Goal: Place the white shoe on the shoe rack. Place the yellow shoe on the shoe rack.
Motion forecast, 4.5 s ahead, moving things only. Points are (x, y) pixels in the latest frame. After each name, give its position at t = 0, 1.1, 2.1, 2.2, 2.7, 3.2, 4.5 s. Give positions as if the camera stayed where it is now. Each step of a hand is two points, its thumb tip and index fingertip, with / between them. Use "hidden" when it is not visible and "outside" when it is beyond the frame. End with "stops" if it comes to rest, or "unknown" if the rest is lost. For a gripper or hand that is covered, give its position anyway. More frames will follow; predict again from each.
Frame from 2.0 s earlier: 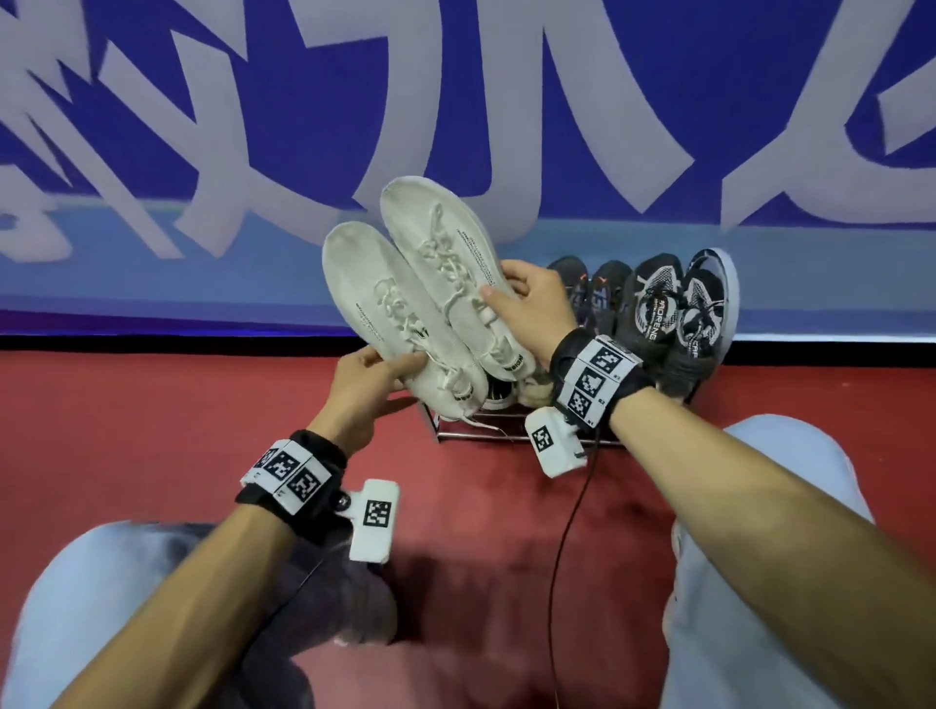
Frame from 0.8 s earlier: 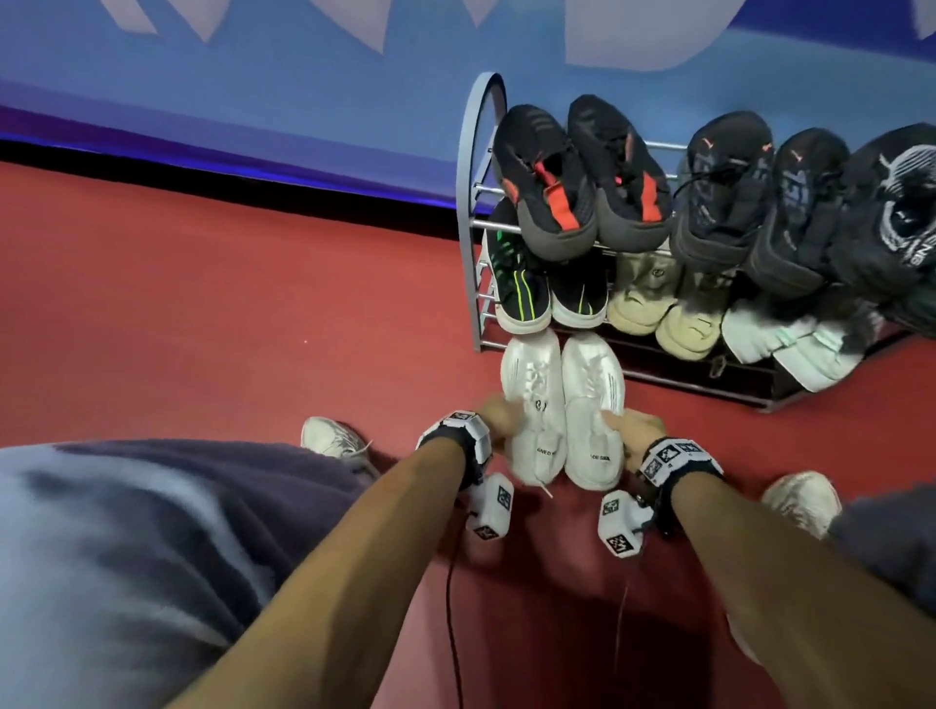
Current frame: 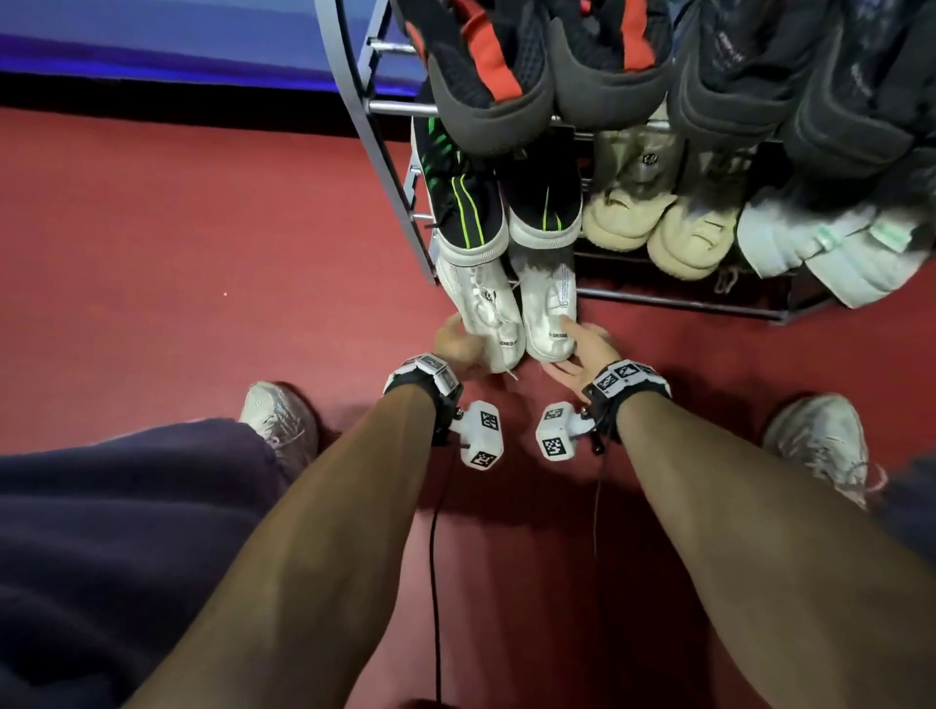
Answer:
white sneaker: (486, 300) (490, 279) stops
white sneaker: (548, 295) (540, 269) (534, 261) stops
left hand: (482, 345)/(479, 321) (496, 302)/(477, 268) (433, 260)/(434, 264) (426, 226)/(429, 231) unknown
right hand: (552, 316)/(563, 320) (554, 276)/(557, 258) (530, 286)/(535, 311) (531, 268)/(526, 293) unknown

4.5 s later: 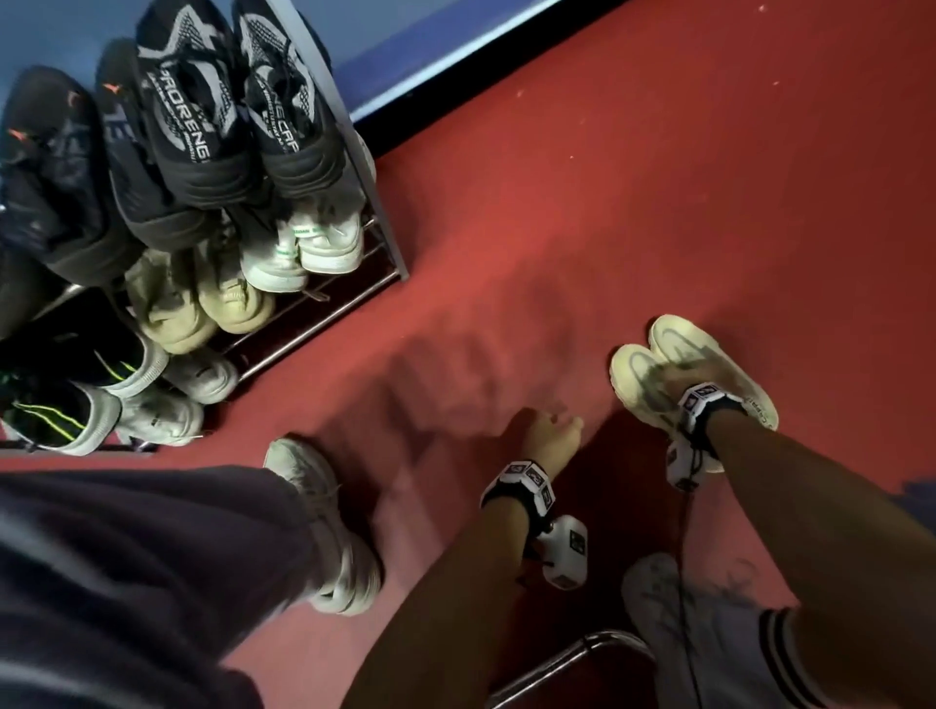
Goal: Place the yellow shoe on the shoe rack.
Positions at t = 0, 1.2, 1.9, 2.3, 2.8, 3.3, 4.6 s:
pale yellow sneaker: (643, 387) (515, 455) (505, 361) (452, 10) hidden hidden (210, 483)
pale yellow sneaker: (705, 365) (549, 417) (557, 334) outside hidden outside (291, 435)
left hand: (578, 422)/(572, 427) (523, 462)/(515, 471) (523, 402)/(513, 381) (495, 129)/(464, 42) unknown
right hand: (647, 361)/(683, 344) (557, 412)/(573, 409) (569, 341)/(568, 344) (586, 81)/(585, 40) unknown

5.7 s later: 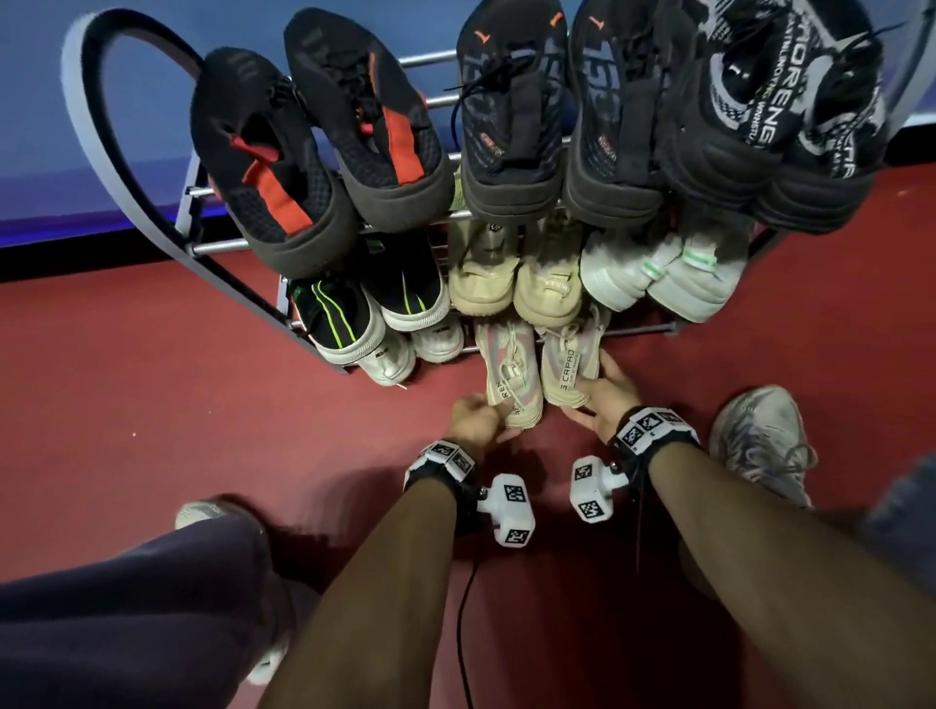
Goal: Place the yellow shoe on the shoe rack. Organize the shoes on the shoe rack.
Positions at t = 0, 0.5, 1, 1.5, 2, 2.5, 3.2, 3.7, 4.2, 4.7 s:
pale yellow sneaker: (510, 373) (498, 333) stops
pale yellow sneaker: (572, 363) (553, 347) stops
black sneaker with red heel strap: (271, 164) (271, 164) (271, 164) (271, 164) (271, 164) (271, 164) (249, 141) (262, 145) (257, 154) (241, 144)
black sneaker with red heel strap: (367, 120) (367, 120) (367, 120) (367, 120) (367, 120) (367, 120) (357, 116) (362, 124) (362, 131) (352, 174)
left hand: (511, 405)/(504, 406) (510, 348)/(495, 336) (522, 364)/(497, 325) (527, 365)/(496, 323) (486, 367)/(481, 372) outside (255, 203)/(236, 205) (291, 159)/(232, 178) (275, 251)/(287, 248) (189, 229)/(181, 206)
right hand: (568, 381)/(578, 349) (553, 350)/(565, 341) (557, 349)/(573, 335) (554, 342)/(560, 330) (536, 388)/(556, 393) (389, 30)/(399, 37) (332, 134)/(376, 82) (353, 137)/(393, 93) (370, 145)/(390, 154) (378, 198)/(387, 195)

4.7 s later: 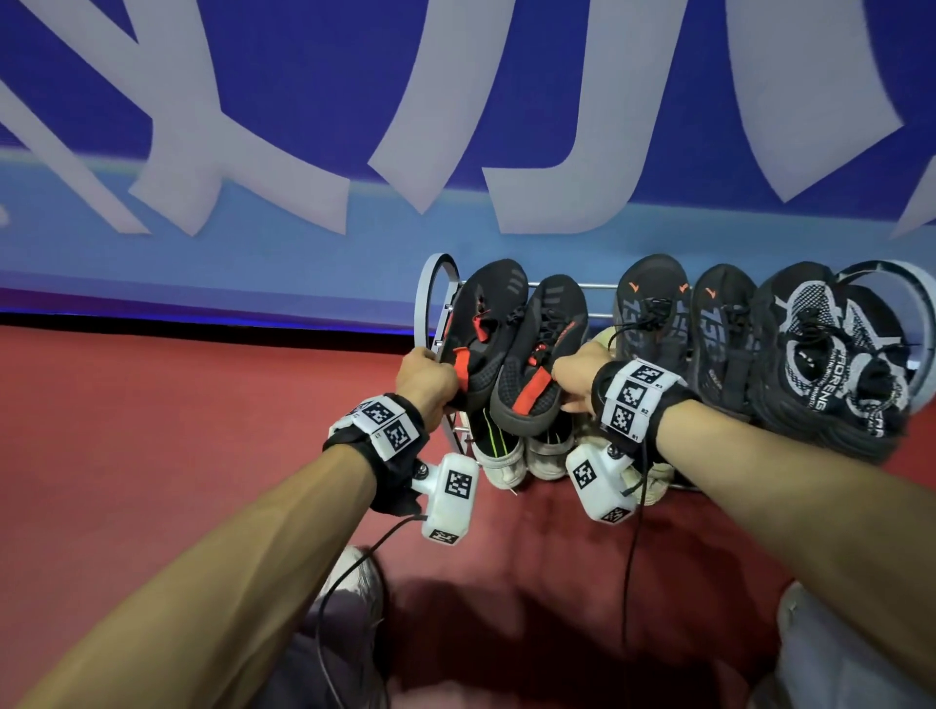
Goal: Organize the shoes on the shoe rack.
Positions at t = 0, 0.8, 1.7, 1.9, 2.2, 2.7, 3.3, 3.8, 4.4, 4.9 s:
black sneaker with red heel strap: (483, 329) (476, 323) (470, 326) (471, 326) (471, 326) (471, 323) (480, 300) (475, 328) stops
black sneaker with red heel strap: (540, 354) (540, 324) (534, 334) (534, 334) (532, 337) (533, 336) (545, 328) stops
dark sneaker with blue lettering: (652, 314) (652, 314) (652, 314) (652, 314) (652, 314) (652, 314) (652, 314) (652, 314) (662, 324) (663, 331)
dark sneaker with blue lettering: (724, 335) (724, 335) (724, 335) (724, 335) (724, 335) (724, 335) (724, 335) (729, 348) (740, 339) (745, 335)
left hand: (452, 377)/(451, 364) (476, 378)/(491, 382) (470, 368)/(483, 372) (472, 375)/(484, 378) (469, 377)/(476, 386) (467, 379)/(476, 380) (496, 344)/(461, 311) (618, 337)/(599, 320) (658, 367)/(648, 377) (660, 369)/(639, 379)
right hand: (557, 374)/(558, 370) (562, 347)/(550, 335) (553, 360)/(557, 346) (553, 364)/(568, 339) (541, 375)/(562, 323) (546, 374)/(541, 345) (599, 358)/(569, 315) (725, 338)/(730, 317) (714, 374)/(726, 374) (718, 394)/(745, 380)

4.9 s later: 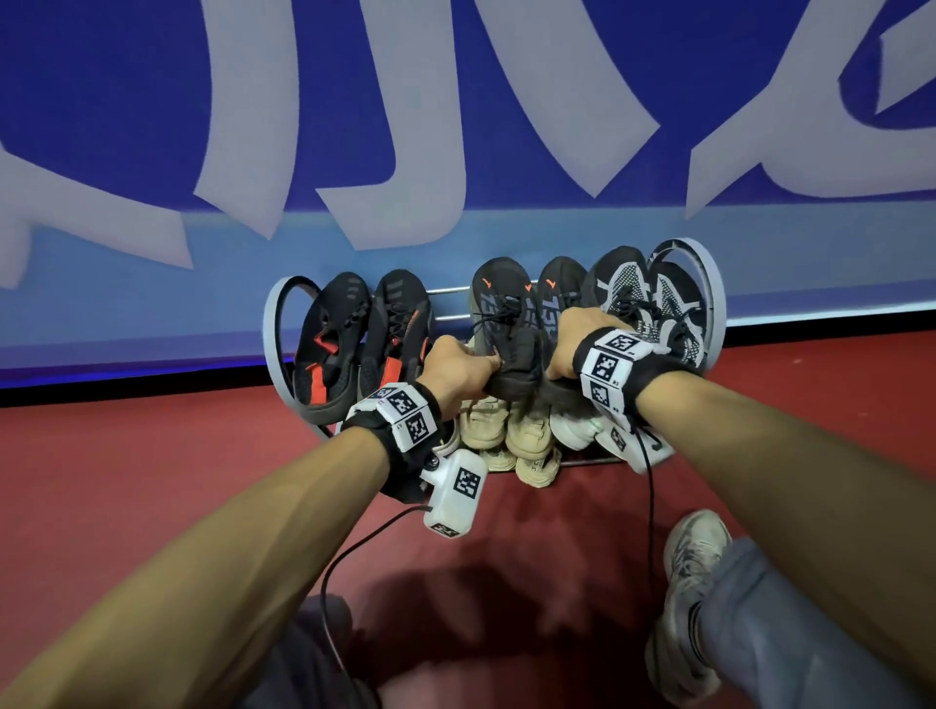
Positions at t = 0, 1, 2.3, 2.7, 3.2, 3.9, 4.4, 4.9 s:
dark sneaker with blue lettering: (505, 325) (480, 330) (464, 330) (463, 328) (464, 327) (464, 326) (470, 332) (470, 332)
dark sneaker with blue lettering: (560, 319) (532, 318) (527, 316) (526, 325) (537, 313) (526, 323) (536, 312) (536, 312)
black and white patterned sneaker: (622, 292) (622, 292) (622, 292) (622, 292) (622, 292) (622, 292) (594, 342) (615, 327)
left hand: (506, 359)/(491, 372) (466, 353)/(463, 362) (449, 374)/(429, 361) (463, 378)/(438, 367) (499, 356)/(455, 373) (480, 363)/(446, 357) (530, 338)/(517, 317) (581, 407)/(577, 340)
right hand: (551, 374)/(568, 358) (546, 290)/(550, 292) (547, 322)/(561, 314) (494, 354)/(529, 351) (554, 325)/(559, 316) (533, 316)/(544, 318) (595, 284)/(616, 282) (601, 375)/(630, 342)

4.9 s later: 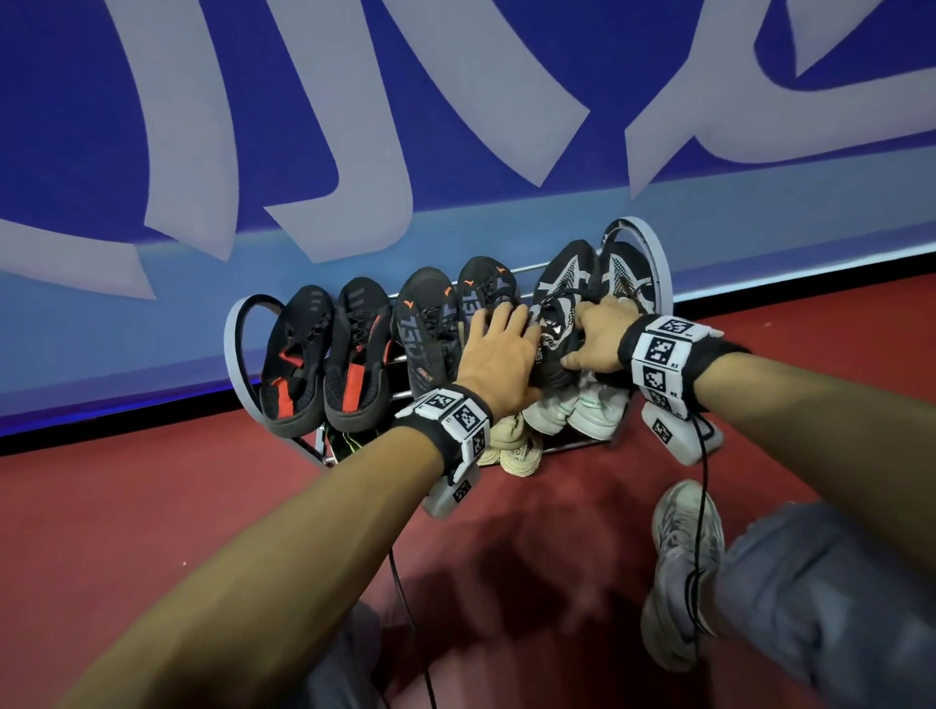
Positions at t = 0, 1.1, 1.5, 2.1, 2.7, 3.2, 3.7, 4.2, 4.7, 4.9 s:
black and white patterned sneaker: (562, 310) (582, 300) (583, 293) (582, 289) (577, 288) (585, 289) stops
black and white patterned sneaker: (624, 289) (649, 303) (655, 298) (665, 289) (651, 289) (665, 282) (661, 283) (671, 283) stops
left hand: (542, 392)/(532, 327) (561, 383)/(561, 332) (560, 380)/(559, 335) (553, 373)/(555, 332) (547, 369)/(558, 331) (544, 368)/(557, 329) (557, 375)/(566, 338) (555, 372)/(568, 338) (556, 368)/(568, 339) (557, 378)/(574, 340)
right hand: (557, 359)/(585, 323) (615, 335)/(615, 341) unknown

